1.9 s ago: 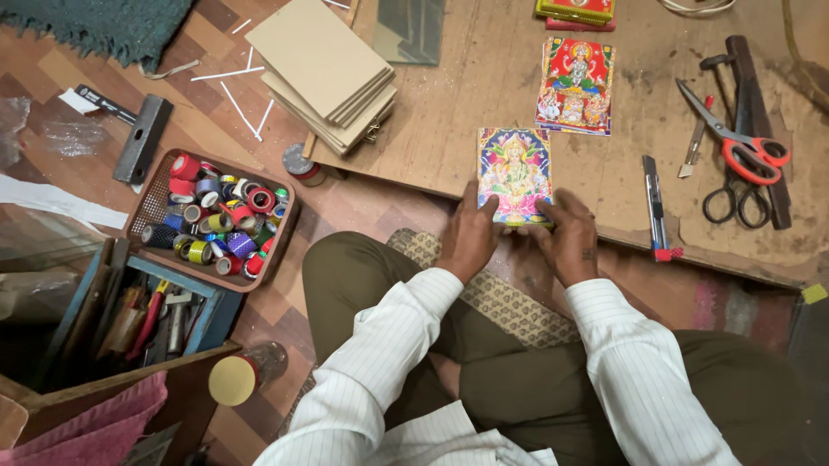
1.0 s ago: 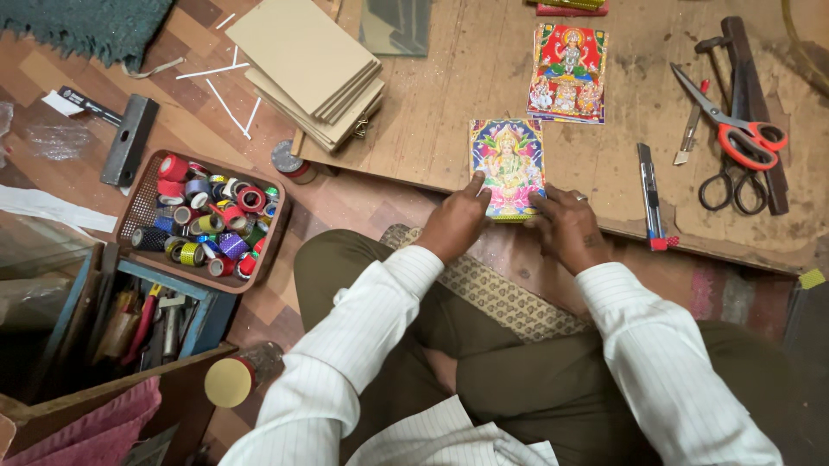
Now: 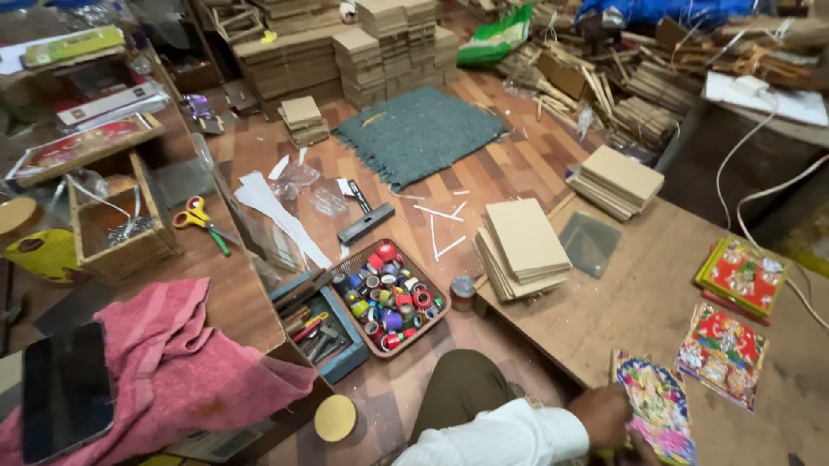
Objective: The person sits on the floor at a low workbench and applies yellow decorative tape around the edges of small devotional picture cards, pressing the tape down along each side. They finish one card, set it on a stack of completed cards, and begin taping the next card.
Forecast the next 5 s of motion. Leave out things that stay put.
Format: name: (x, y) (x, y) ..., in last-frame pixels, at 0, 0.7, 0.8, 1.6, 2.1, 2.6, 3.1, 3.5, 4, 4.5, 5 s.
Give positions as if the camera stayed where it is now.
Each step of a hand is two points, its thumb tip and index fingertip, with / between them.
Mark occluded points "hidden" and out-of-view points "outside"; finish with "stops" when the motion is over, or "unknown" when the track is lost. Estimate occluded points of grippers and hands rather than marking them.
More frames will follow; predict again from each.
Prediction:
blue and pink deity picture card: (654, 408) (666, 390) (661, 387) (699, 403) (671, 398) (659, 400) (675, 398) (657, 417) (638, 421) stops
yellow decorative tape roll: hidden hidden hidden hidden hidden hidden hidden outside outside (556, 421) outside
left hand: (624, 429)/(624, 425) (662, 404)/(650, 385) (658, 401)/(645, 382) (665, 360)/(656, 368) (664, 374)/(666, 371) (647, 368)/(645, 359) (666, 355)/(669, 343) (600, 386)/(596, 373) outside (562, 438)/(551, 425) outside
right hand: (614, 386)/(619, 385) (689, 410)/(693, 395) (680, 409)/(687, 395) (670, 392)/(674, 362) (691, 395)/(684, 366) (708, 418)/(706, 401) (718, 414)/(721, 401) outside/(690, 457) outside/(663, 463) outside outside

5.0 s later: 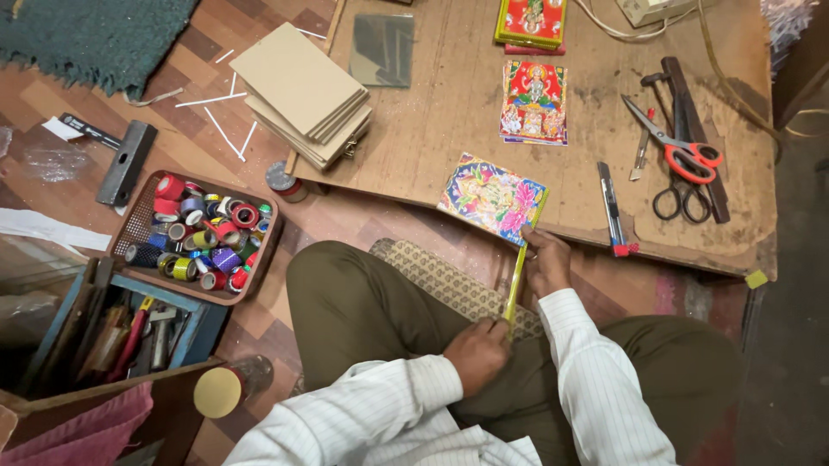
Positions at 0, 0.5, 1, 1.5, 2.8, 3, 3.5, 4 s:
blue and pink deity picture card: (492, 199) (492, 200) (492, 202) (493, 203) (497, 205) (497, 206) (497, 206) (508, 210)
yellow decorative tape roll: (504, 330) (419, 223) hidden hidden hidden hidden hidden hidden
left hand: (498, 358)/(497, 351) (435, 226)/(410, 219) (437, 222)/(433, 210) (440, 224)/(436, 217) (443, 226)/(439, 222) (445, 225)/(441, 224) (447, 231)/(445, 229) (458, 243)/(463, 241)
right hand: (525, 226)/(523, 222) (522, 227)/(517, 225) (539, 238)/(537, 231) (530, 247)/(537, 236) (536, 247)/(543, 242) (540, 247)/(546, 237) (520, 231)/(532, 230) (472, 235)/(478, 232)

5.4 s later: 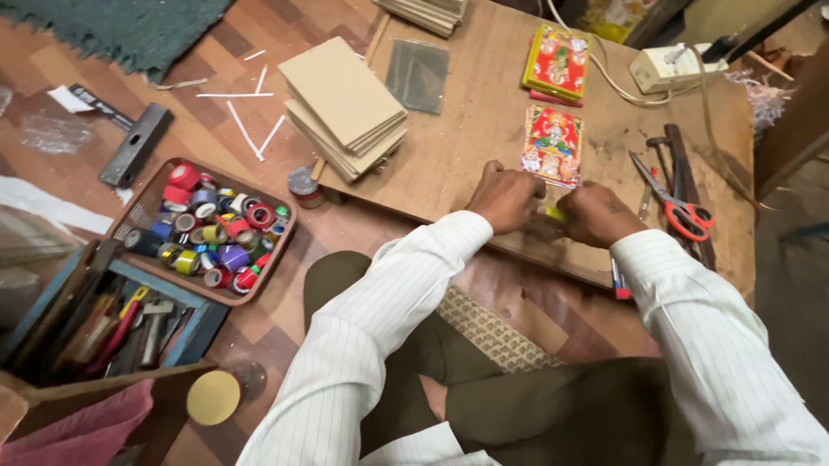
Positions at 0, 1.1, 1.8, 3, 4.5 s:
blue and pink deity picture card: (544, 223) (529, 230) (507, 216) (507, 213) (504, 229)
yellow decorative tape roll: hidden (587, 235) (587, 235) hidden (512, 298)
left hand: (536, 205)/(537, 197) (535, 200)/(526, 198) (491, 182)/(488, 186) (482, 192)/(483, 184) (494, 263)/(489, 272)
right hand: (563, 223)/(565, 218) (541, 241)/(538, 213) (537, 226)/(539, 210) (547, 220)/(540, 206) (521, 264)/(514, 261)

